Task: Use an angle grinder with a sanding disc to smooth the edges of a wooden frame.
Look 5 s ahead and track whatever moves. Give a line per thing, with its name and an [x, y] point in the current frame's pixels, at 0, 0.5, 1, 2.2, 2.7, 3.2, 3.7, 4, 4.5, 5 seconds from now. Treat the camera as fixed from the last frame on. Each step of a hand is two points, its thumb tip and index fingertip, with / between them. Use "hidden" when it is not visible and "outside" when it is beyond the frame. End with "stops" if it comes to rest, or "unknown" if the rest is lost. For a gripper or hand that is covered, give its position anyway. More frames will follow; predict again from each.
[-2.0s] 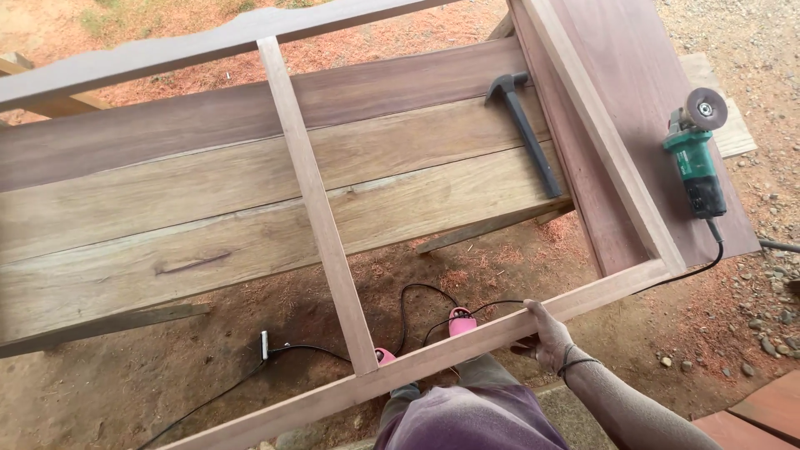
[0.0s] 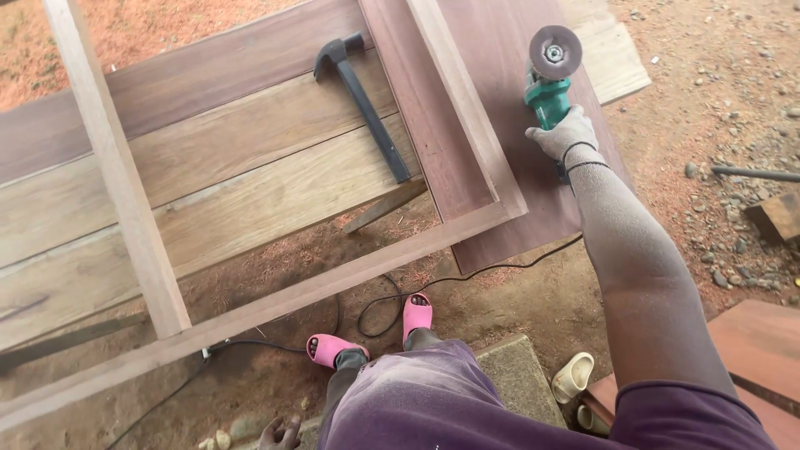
green angle grinder with sanding disc: [552, 106] [571, 107] [460, 231] outside outside outside outside outside outside outside
left hand: [298, 415]/[279, 420] outside [275, 449]/[259, 448] outside outside outside outside outside outside outside
right hand: [530, 132]/[573, 111] [555, 116]/[568, 110] [459, 181]/[454, 174] outside outside outside outside outside outside outside

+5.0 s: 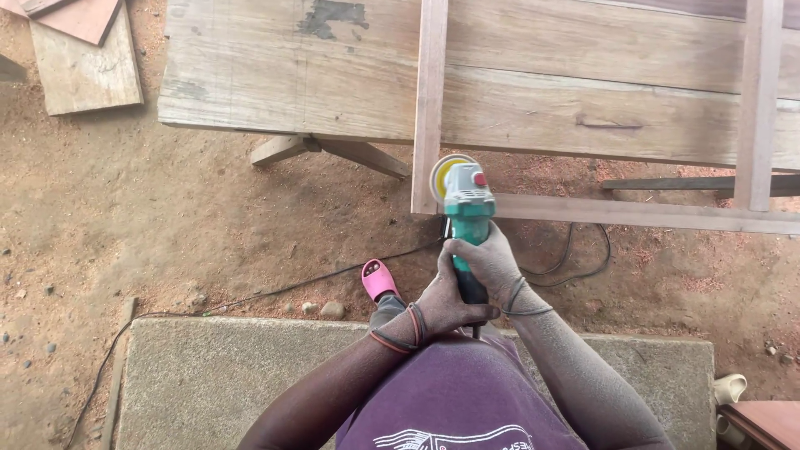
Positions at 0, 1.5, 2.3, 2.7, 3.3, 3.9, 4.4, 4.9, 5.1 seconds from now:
green angle grinder with sanding disc: [468, 228] [453, 231] [446, 223] [447, 222] [440, 223] [463, 228] [442, 227] [466, 232] [458, 230]
left hand: [494, 315]/[443, 243] [486, 315]/[442, 259] [481, 309]/[434, 253] [476, 308]/[430, 249] [475, 309]/[427, 257] [487, 314]/[446, 256] [474, 314]/[426, 254] [490, 319]/[450, 259] [484, 316]/[440, 254]
right hand: [450, 243]/[462, 225] [434, 255]/[455, 235] [431, 245]/[449, 226] [429, 242]/[448, 225] [426, 245]/[444, 228] [444, 247]/[461, 231] [424, 250]/[444, 233] [447, 251]/[464, 235] [439, 250]/[456, 232]

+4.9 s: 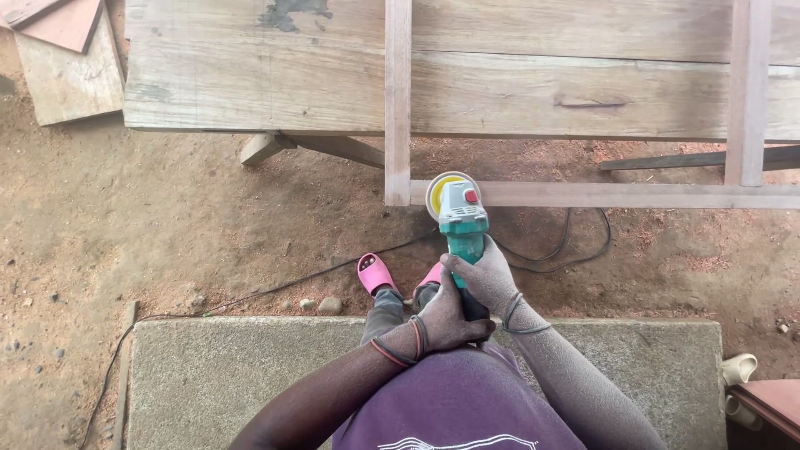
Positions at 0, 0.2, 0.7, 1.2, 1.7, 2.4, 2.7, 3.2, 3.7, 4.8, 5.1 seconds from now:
green angle grinder with sanding disc: [464, 239] [455, 237] [442, 233] [440, 234] [441, 243] [432, 240] [436, 239] [425, 238] [452, 235] [477, 241] [504, 237]
left hand: [490, 328]/[450, 266] [484, 324]/[439, 262] [476, 320]/[431, 262] [474, 322]/[428, 265] [473, 328]/[430, 270] [467, 324]/[422, 266] [471, 325]/[426, 267] [464, 321]/[417, 265] [481, 322]/[435, 259] [502, 330]/[462, 270] [515, 327]/[475, 253]
right hand: [445, 259]/[463, 241] [436, 258]/[455, 239] [425, 257]/[445, 239] [422, 258]/[443, 240] [423, 265]/[442, 246] [415, 262]/[435, 244] [419, 263]/[439, 244] [411, 260]/[431, 242] [433, 256]/[452, 237] [459, 261]/[476, 245] [483, 252]/[496, 240]

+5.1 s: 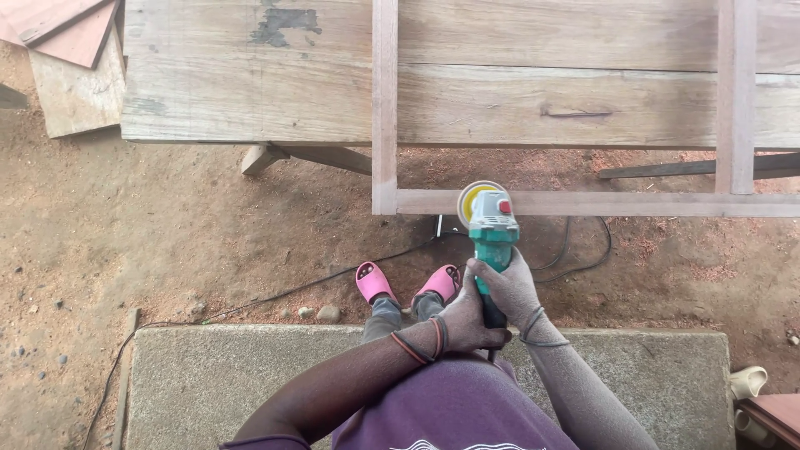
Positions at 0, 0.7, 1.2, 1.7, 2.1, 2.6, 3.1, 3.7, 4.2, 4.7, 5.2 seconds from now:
green angle grinder with sanding disc: [492, 247] [385, 240] [384, 257] [399, 257] [394, 253] [435, 255] [489, 248] [517, 251] [388, 256] [389, 261] [370, 264]
left hand: [505, 338]/[465, 263] [416, 322]/[375, 262] [414, 343]/[371, 277] [425, 346]/[385, 279] [425, 338]/[382, 275] [462, 342]/[424, 282] [508, 340]/[472, 271] [522, 342]/[485, 263] [417, 344]/[375, 278] [408, 356]/[371, 283] [392, 355]/[360, 290]
right hand: [471, 263]/[486, 250] [366, 260]/[391, 240] [365, 277]/[391, 258] [378, 278]/[403, 258] [374, 274]/[401, 254] [415, 276]/[437, 258] [472, 265]/[488, 251] [495, 262]/[507, 250] [371, 276]/[395, 258] [365, 281]/[388, 263] [349, 287]/[375, 266]

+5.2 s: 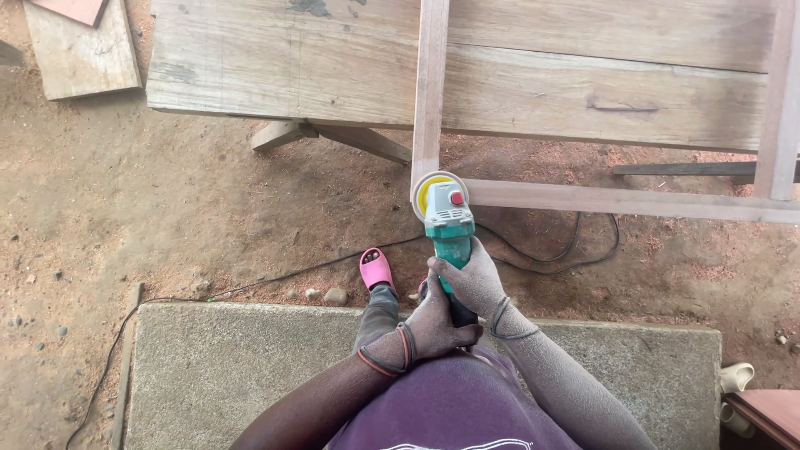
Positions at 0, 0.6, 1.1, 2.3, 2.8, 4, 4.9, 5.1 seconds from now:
green angle grinder with sanding disc: [451, 241] [450, 250] [452, 251] [453, 232] [481, 234] [507, 234] [458, 231] [477, 233]
left hand: [477, 332]/[436, 267] [479, 341]/[430, 273] [478, 343]/[431, 275] [484, 321]/[433, 253] [498, 326]/[455, 255] [519, 325]/[483, 252] [488, 320]/[443, 256] [502, 322]/[462, 256]
right hand: [433, 263]/[452, 244] [432, 270]/[452, 252] [434, 271]/[454, 252] [438, 251]/[456, 235] [461, 251]/[476, 236] [488, 248]/[501, 236] [443, 252]/[462, 235] [460, 252]/[477, 236]

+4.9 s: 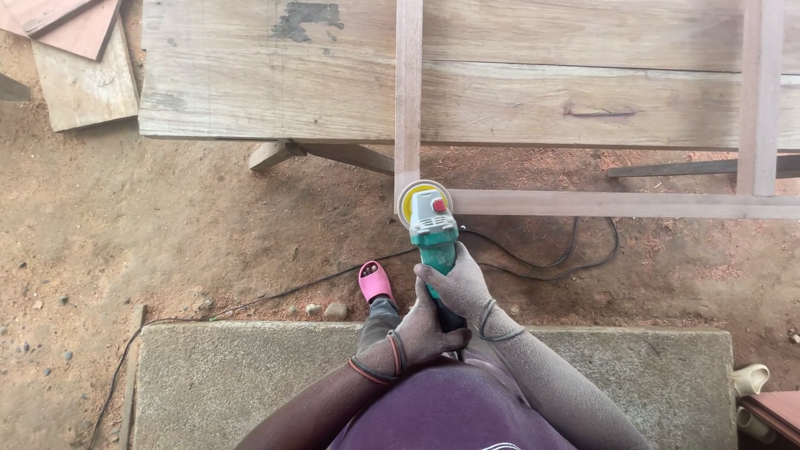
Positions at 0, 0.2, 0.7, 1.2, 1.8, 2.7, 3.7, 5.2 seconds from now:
green angle grinder with sanding disc: [435, 247] [454, 249] [504, 247] [576, 247] [560, 227] [466, 251] [431, 253] [420, 248]
left hand: [466, 336]/[422, 272] [481, 338]/[441, 272] [525, 339]/[481, 268] [580, 337]/[541, 261] [563, 313]/[531, 241] [485, 342]/[442, 274] [466, 341]/[416, 276] [455, 335]/[414, 273]
right hand: [419, 269]/[441, 250] [437, 268]/[456, 251] [487, 262]/[501, 249] [558, 260]/[566, 250] [543, 238]/[551, 227] [447, 271]/[463, 253] [416, 274]/[435, 254] [405, 269]/[427, 249]

